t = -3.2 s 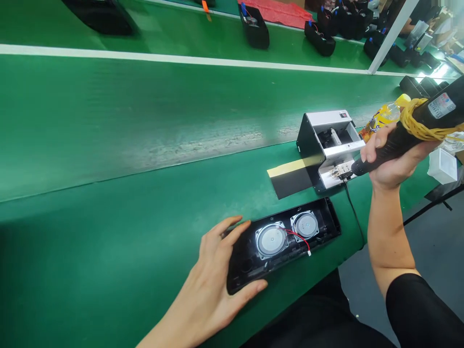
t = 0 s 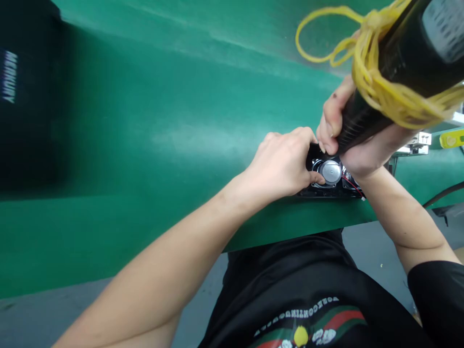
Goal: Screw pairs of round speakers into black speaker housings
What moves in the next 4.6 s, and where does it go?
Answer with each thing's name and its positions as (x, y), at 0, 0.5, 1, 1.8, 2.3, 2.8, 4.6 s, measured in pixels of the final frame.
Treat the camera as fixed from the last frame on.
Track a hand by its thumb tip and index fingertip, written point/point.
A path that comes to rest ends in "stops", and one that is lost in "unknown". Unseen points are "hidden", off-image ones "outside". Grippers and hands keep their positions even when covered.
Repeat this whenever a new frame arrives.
black electric screwdriver with yellow cord: (392, 77) (403, 50) outside outside outside (457, 196) outside
black housing with two speakers: (328, 176) (325, 175) (350, 174) (335, 168) (332, 172) stops
left hand: (318, 178)/(312, 152) (315, 177)/(312, 153) (340, 178)/(352, 159) (341, 176)/(349, 186) (336, 172)/(346, 178) (345, 179)/(348, 179) (333, 170)/(347, 177)

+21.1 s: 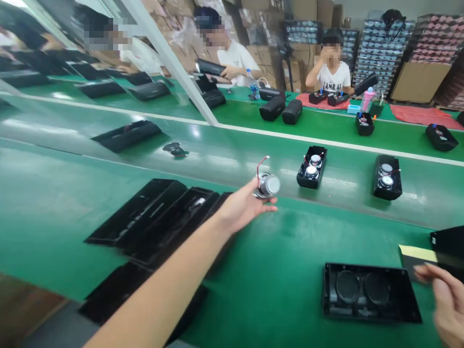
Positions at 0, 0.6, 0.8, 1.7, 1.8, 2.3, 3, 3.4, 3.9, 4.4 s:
black speaker housing: (370, 293) (370, 277) (372, 283) (367, 289) (367, 289) (369, 288) (375, 281) (361, 278) stops
round silver speaker with red wire: (268, 186) (387, 276) (398, 283) (380, 282) stops
left hand: (261, 174)/(275, 179) (364, 277)/(363, 249) (353, 278)/(356, 254) (363, 267)/(362, 274) (364, 270)/(363, 277) (363, 280)/(362, 286) (366, 290)/(364, 258) (379, 285)/(379, 270) (377, 283)/(374, 271) (379, 293)/(377, 271)
right hand: (418, 281)/(413, 268) (392, 294)/(384, 264) (403, 295)/(393, 268) (383, 291)/(378, 271) (383, 292)/(379, 272) (383, 290)/(379, 273) outside/(458, 278) outside outside unknown

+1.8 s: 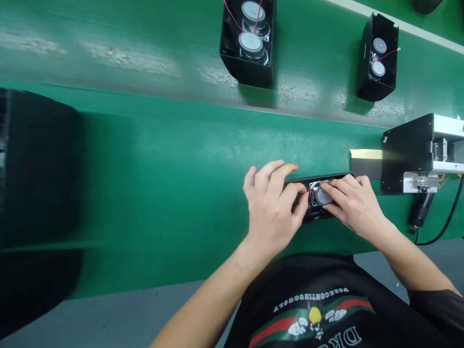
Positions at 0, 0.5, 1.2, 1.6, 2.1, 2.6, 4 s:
black electric screwdriver with yellow cord: (422, 207) (422, 207) (417, 210) (415, 211) (441, 235) hidden hidden
black speaker housing: (310, 198) (310, 200) (312, 199) (301, 194) (299, 194) (300, 192) (327, 205)
left hand: (302, 189)/(301, 195) (300, 198)/(299, 204) (301, 208)/(298, 179) (320, 196)/(322, 184) (318, 195)/(317, 184) (318, 203)/(320, 184) (338, 221)/(347, 204)
right hand: (323, 200)/(321, 185) (322, 200)/(321, 186) (394, 197)/(394, 179) (416, 193)/(422, 198) outside/(461, 188) unknown

